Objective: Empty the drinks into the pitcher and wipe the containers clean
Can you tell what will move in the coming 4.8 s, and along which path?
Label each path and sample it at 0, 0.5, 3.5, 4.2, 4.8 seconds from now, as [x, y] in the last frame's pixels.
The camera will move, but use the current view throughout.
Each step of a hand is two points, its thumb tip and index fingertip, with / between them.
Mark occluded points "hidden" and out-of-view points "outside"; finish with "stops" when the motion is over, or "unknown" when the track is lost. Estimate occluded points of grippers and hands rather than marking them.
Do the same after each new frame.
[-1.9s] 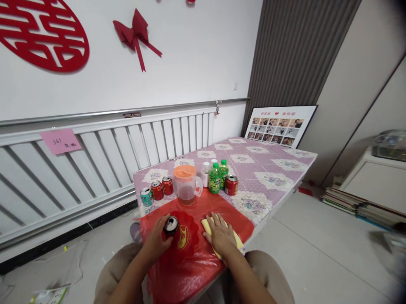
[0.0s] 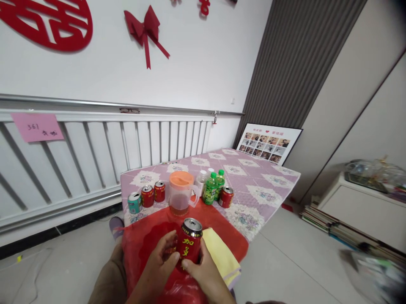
red can with dark rim and yellow lettering: [190, 243] [183, 248] [220, 203] stops
left hand: [175, 252]/[175, 232] [179, 269]/[173, 241] unknown
right hand: [183, 260]/[187, 232] [178, 265]/[179, 238] [219, 212]/[223, 214] [213, 224]/[212, 223] [199, 235]/[199, 235]

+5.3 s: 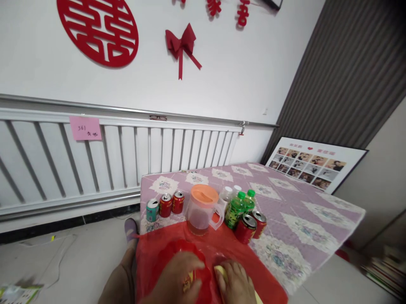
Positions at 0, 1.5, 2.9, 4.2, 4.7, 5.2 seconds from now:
red can with silver top: [178, 202] [181, 192] [178, 266] [182, 264] stops
clear pitcher with orange lid: [202, 210] [202, 210] [202, 210] [202, 210] [199, 208] [217, 216]
left hand: [194, 271]/[201, 260] [182, 194]/[183, 179] [178, 280]/[176, 238] [179, 276]/[178, 247] stops

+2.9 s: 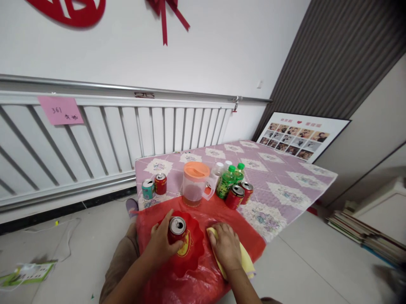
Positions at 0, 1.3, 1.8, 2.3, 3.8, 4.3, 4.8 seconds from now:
clear pitcher with orange lid: [195, 183] [195, 183] [193, 183] [209, 187] hidden [212, 223] [208, 220]

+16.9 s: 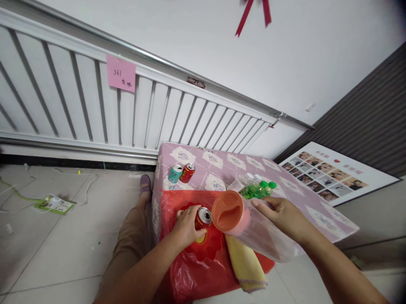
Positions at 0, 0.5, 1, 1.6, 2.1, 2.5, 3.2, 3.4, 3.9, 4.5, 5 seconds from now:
clear pitcher with orange lid: [251, 226] [251, 227] [251, 226] [251, 226] [251, 226] [250, 226] [247, 223] [242, 209] [234, 185] [220, 179] [222, 180]
right hand: [250, 200]/[265, 216] [250, 200]/[263, 216] [250, 199]/[263, 215] [249, 199]/[264, 216] [249, 199]/[264, 215] [249, 200]/[261, 216] [269, 201]/[274, 219] unknown

